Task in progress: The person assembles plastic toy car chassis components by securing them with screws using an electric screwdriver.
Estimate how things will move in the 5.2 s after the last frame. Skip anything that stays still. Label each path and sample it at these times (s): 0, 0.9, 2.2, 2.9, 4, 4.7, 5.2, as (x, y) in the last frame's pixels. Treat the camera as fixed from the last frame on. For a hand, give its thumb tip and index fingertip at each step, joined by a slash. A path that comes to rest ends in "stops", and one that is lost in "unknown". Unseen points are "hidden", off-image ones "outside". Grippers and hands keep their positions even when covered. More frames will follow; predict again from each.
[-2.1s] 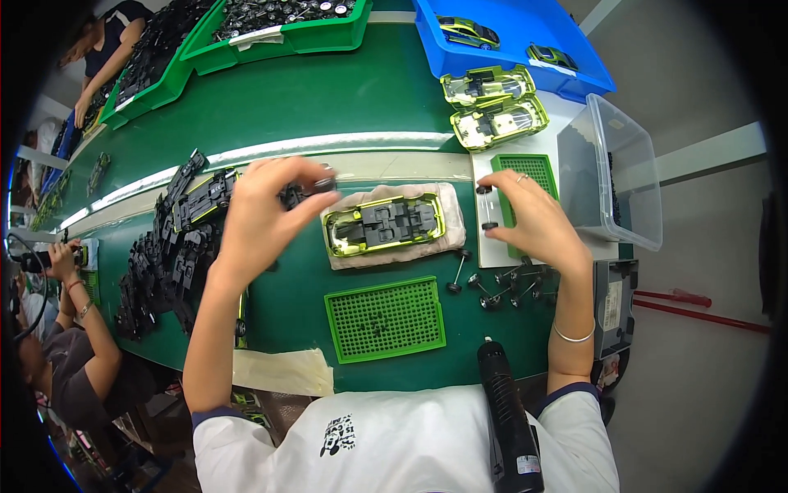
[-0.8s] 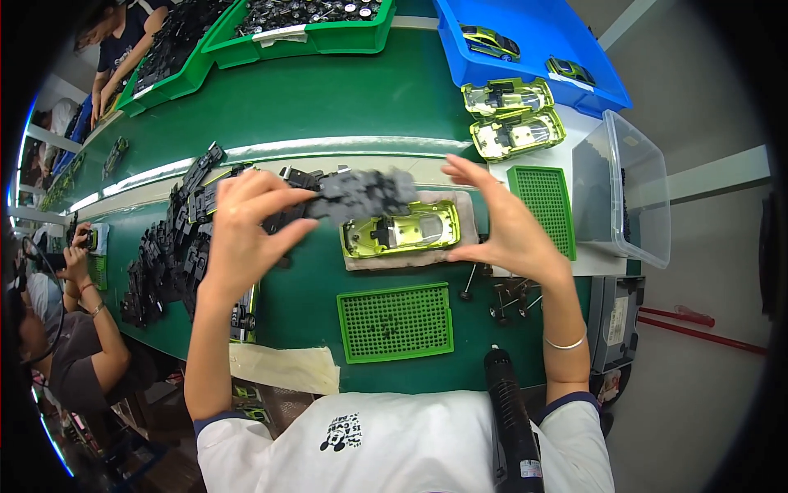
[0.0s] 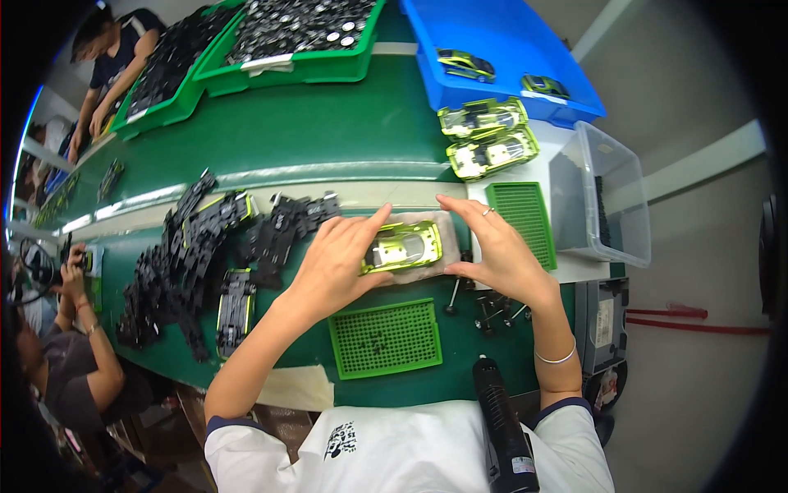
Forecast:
black electric screwdriver: (504, 425) (504, 425) (504, 425) (600, 403) (547, 189) (565, 204) (544, 223)
green toy car with black chassis: (465, 65) (465, 65) (416, 155) (390, 242) (393, 250) (387, 260) (395, 251)
lime green car body shell: (400, 246) (504, 111) (483, 110) stops
left hand: (380, 281)/(387, 205) (484, 129)/(487, 100) (428, 190)/(413, 120) (370, 276)/(354, 218) (371, 280)/(358, 226) (360, 292)/(344, 235) (369, 286)/(352, 230)
right hand: (451, 269)/(446, 196) (487, 217)/(510, 167) (502, 257)/(508, 184) (605, 407)/(604, 398) (559, 253)/(519, 125) (620, 296)/(587, 122) (634, 304)/(599, 132)

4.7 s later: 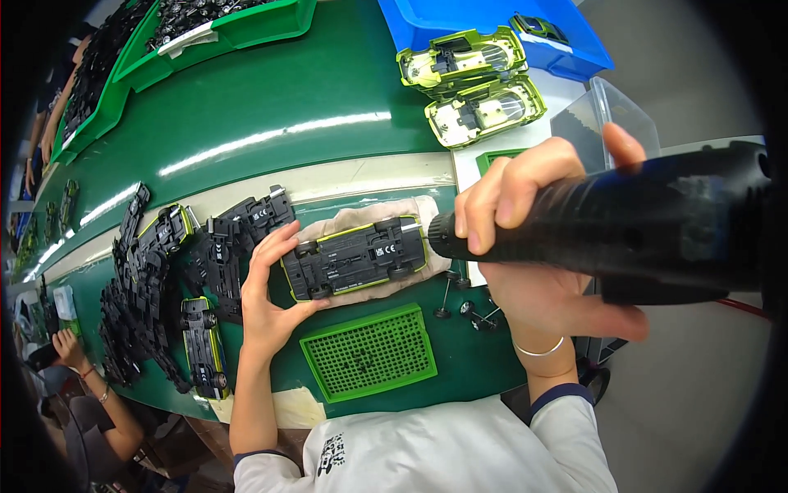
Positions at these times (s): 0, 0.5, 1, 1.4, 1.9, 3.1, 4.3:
black electric screwdriver: (609, 226) (579, 256) (345, 283) (311, 284) (310, 257) (315, 272) (296, 298)
green toy car with black chassis: (355, 258) (351, 258) (329, 270) (320, 273) (317, 276) stops
left hand: (329, 301)/(296, 239) (336, 297)/(304, 234) (345, 293)/(311, 234) (348, 287)/(312, 233) stops
right hand: (660, 374)/(651, 99) (677, 416)/(692, 140) (442, 486)/(265, 91) outside/(227, 100) (408, 468)/(212, 96) (387, 465)/(190, 115) outside/(103, 230)

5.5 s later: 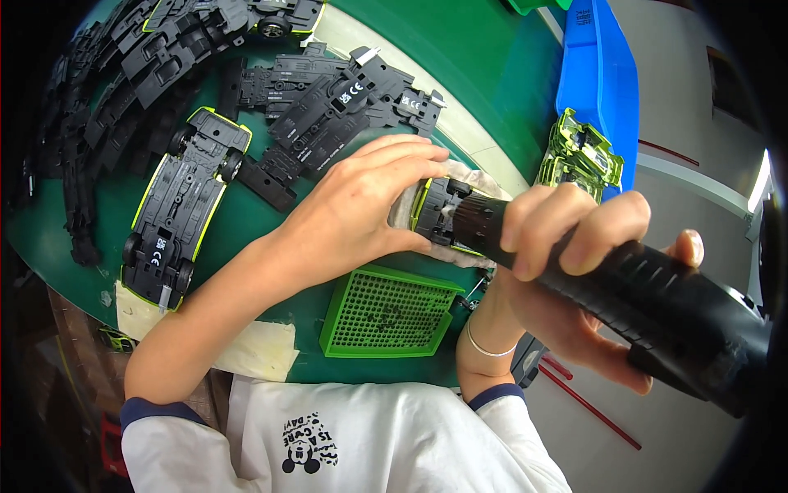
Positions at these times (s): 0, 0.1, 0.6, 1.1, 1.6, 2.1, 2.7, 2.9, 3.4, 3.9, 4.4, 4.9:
black electric screwdriver: (616, 283) (623, 300) (573, 411) (474, 418) (474, 418) (474, 418) (474, 418) (474, 418) (556, 417) (620, 308) (612, 298) (601, 299)
green toy car with black chassis: (451, 218) (462, 218) (475, 222) (466, 220) (456, 216) (460, 221) (462, 219) (468, 220) (471, 219) (459, 217) stops
left hand: (417, 240)/(445, 169) (416, 238)/(444, 165) (408, 238)/(456, 179) (388, 235)/(435, 171) (390, 230)/(431, 170) (389, 234)/(430, 171) (395, 237)/(437, 172) (395, 236)/(435, 169) (402, 238)/(439, 172) (405, 242)/(440, 174) (414, 244)/(445, 173) (419, 245)/(448, 173)
right hand: (632, 418)/(728, 239) (637, 432)/(737, 271) (626, 411)/(569, 429) (496, 383)/(498, 339) (479, 256)/(520, 241) (485, 267)/(529, 246) (485, 267)/(526, 240) (506, 336)/(530, 289) (561, 437)/(573, 437) (620, 441)/(725, 269) (602, 421)/(689, 220) (615, 435)/(698, 214)

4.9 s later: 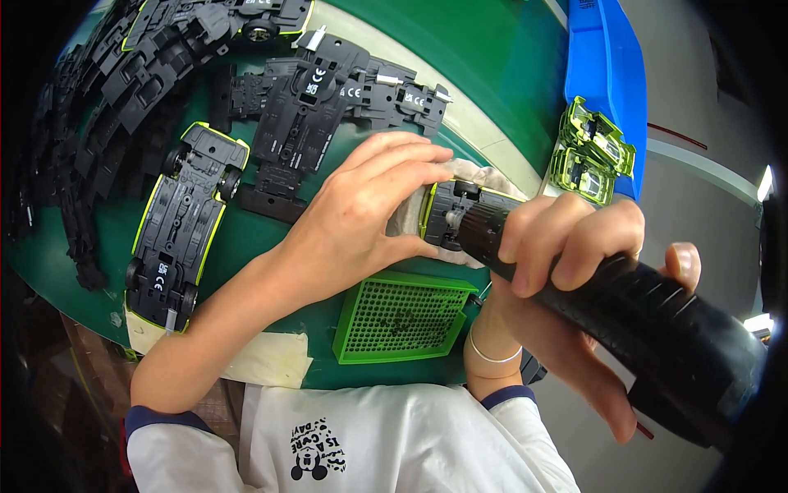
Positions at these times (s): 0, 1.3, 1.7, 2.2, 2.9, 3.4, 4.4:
black electric screwdriver: (609, 308) (593, 287) (617, 359) (516, 420) (490, 419) stops
green toy car with black chassis: (458, 216) (457, 218) (475, 218) (475, 218) (473, 216) (471, 221) (472, 214)
left hand: (423, 246)/(449, 173) (419, 246)/(443, 173) (413, 245)/(437, 169) (401, 255)/(407, 218) (400, 255)/(393, 216) unknown
right hand: (619, 442)/(713, 225) (616, 442)/(687, 248) (601, 482)/(693, 381) (565, 440)/(495, 434) (490, 252)/(524, 208) (521, 278)/(538, 227) (499, 242)/(522, 210)

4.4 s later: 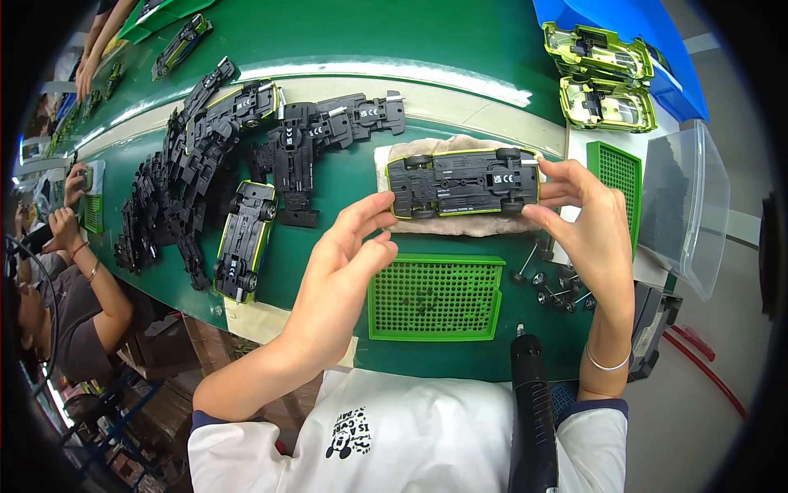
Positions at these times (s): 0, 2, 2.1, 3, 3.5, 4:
green toy car with black chassis: (463, 185) (453, 181) (454, 181) (473, 181) (475, 182) (479, 183)
left hand: (391, 245)/(394, 199) (399, 215)/(412, 139) (399, 217)/(413, 141) (421, 211)/(437, 149) stops
right hand: (528, 209)/(542, 167) (495, 209)/(466, 143) (498, 210)/(469, 143) (531, 225)/(521, 140) (531, 213)/(526, 144) (530, 220)/(523, 148)

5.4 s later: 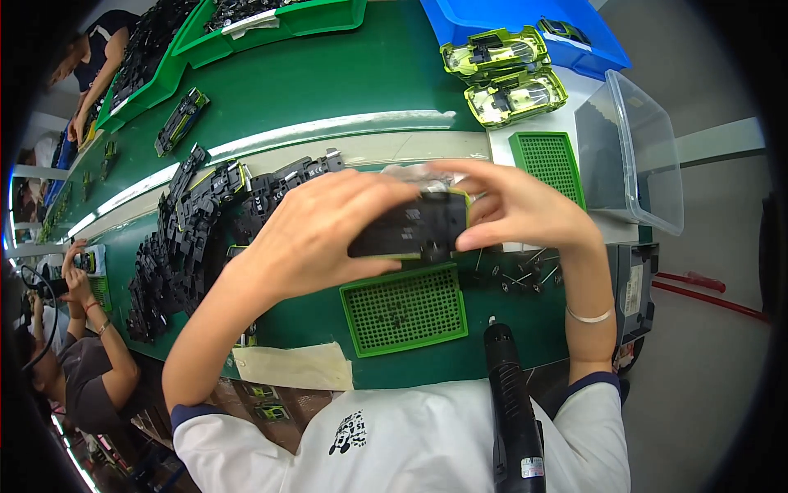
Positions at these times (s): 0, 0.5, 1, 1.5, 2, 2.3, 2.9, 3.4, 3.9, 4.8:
black electric screwdriver: (512, 409) (582, 371) (591, 199) (556, 155) (568, 161) (579, 155) (570, 162) (565, 151) (589, 172) (552, 407)
green toy car with black chassis: (406, 228) (381, 209) (379, 211) (391, 211) (392, 216) (395, 215) (396, 216) (395, 218) (400, 217) (387, 211)
left hand: (379, 264)/(409, 193) (342, 248)/(346, 175) (313, 249)/(320, 184) (364, 264)/(381, 175) (381, 243)/(387, 185) (383, 241)/(387, 186) (380, 257)/(384, 183) (378, 251)/(376, 191) (379, 249)/(379, 187) (336, 242)/(327, 231)
right hand: (464, 263)/(432, 187) (585, 383)/(575, 384) (695, 281)/(640, 107) (669, 271)/(605, 74) (618, 263)/(582, 93) (624, 257)/(513, 111) (656, 247)/(596, 79) (624, 208)/(542, 68) (683, 296)/(648, 69) (455, 258)/(452, 167)

